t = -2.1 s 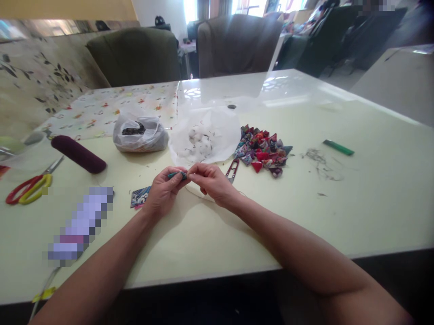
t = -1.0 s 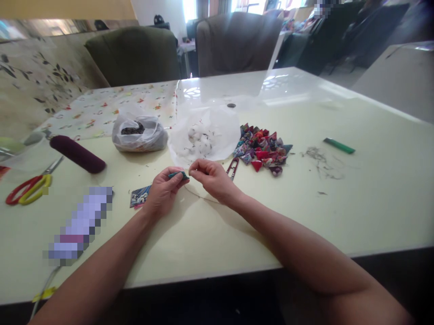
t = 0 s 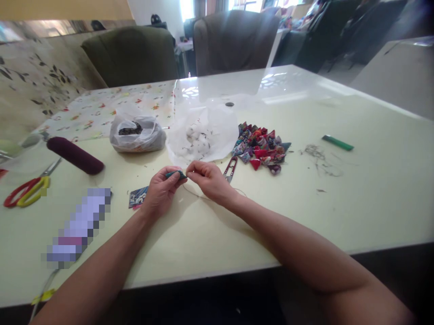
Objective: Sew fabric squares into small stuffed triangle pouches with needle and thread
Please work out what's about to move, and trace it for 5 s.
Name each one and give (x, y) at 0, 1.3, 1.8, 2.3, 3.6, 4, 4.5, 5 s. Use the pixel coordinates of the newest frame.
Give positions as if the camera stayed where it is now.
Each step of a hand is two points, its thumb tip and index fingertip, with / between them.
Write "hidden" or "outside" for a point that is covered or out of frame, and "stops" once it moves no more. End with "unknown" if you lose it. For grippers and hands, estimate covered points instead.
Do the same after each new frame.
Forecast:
needle with thread: (192, 191) (191, 193) (196, 199) stops

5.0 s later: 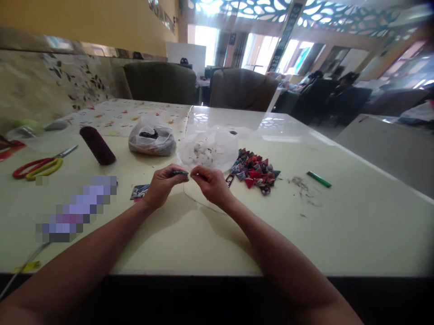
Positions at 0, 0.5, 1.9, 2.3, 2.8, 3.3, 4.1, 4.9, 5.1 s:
teal patterned fabric pouch: (181, 173) (181, 173) (182, 173) (182, 173) (183, 174) (181, 174) (182, 176) (187, 182) (187, 182)

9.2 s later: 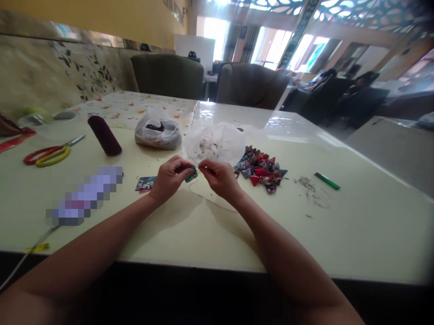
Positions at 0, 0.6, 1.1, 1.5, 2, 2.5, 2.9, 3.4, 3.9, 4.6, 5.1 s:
left hand: (194, 169)/(194, 168) (194, 170)/(194, 169) (196, 171)/(193, 172) (194, 169)/(190, 171) (193, 167)/(190, 172) (196, 170)/(191, 169) (197, 171)/(193, 170) (197, 172)/(193, 172) (195, 168)/(192, 170) (192, 164)/(187, 169) (193, 163)/(188, 173)
right hand: (202, 169)/(199, 172) (201, 169)/(200, 174) (197, 169)/(199, 172) (193, 174)/(197, 178) (192, 175)/(198, 179) (195, 168)/(197, 172) (197, 169)/(198, 173) (197, 170)/(199, 175) (194, 171)/(198, 176) (193, 170)/(199, 177) (199, 165)/(204, 172)

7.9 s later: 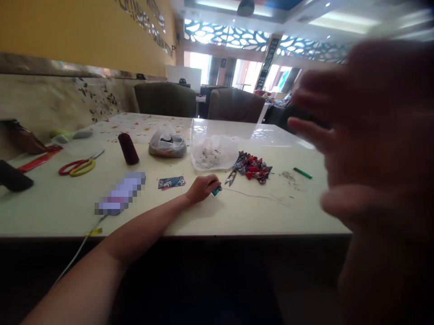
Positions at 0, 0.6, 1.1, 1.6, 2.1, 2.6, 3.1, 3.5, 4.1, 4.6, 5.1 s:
teal patterned fabric pouch: (216, 190) (216, 190) (211, 182) (208, 179) (207, 178) (208, 174) (209, 179) (207, 179) (215, 169) (205, 171) (205, 173)
left hand: (220, 183)/(218, 187) (219, 183)/(217, 188) (213, 172)/(210, 180) (209, 171)/(206, 178) (207, 171)/(206, 174) (207, 167)/(207, 165) (125, 200)/(129, 189) (177, 181)/(176, 170) (211, 159)/(217, 163) (198, 165)/(207, 167) (198, 166)/(209, 168)

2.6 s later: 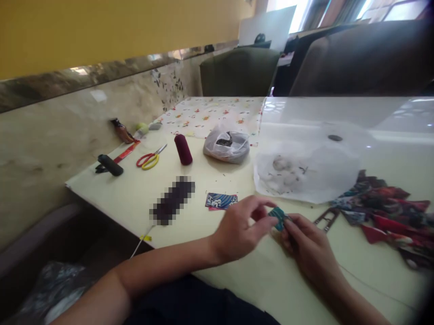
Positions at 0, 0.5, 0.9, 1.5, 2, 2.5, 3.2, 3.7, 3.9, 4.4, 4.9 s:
teal patterned fabric pouch: (277, 218) (275, 217) (274, 219) (293, 208) (271, 202) (271, 204) (280, 209) (269, 200) (268, 201) (269, 201) (271, 202)
left hand: (281, 217)/(281, 208) (170, 215)/(175, 203) (226, 219)/(228, 200) (288, 188)/(298, 193) (261, 184)/(277, 194) (260, 186)/(280, 196) (273, 188)/(282, 203) (266, 184)/(278, 197) (266, 184)/(276, 197) (268, 185)/(276, 197) (272, 184)/(279, 196)
right hand: (281, 217)/(281, 222) (281, 218)/(281, 222) (280, 218)/(280, 223) (304, 210)/(296, 220) (285, 218)/(277, 207) (281, 221)/(273, 214) (283, 220)/(279, 209) (343, 193)/(337, 193) (315, 180)/(314, 176) (323, 165)/(320, 171) (354, 158)/(354, 161)

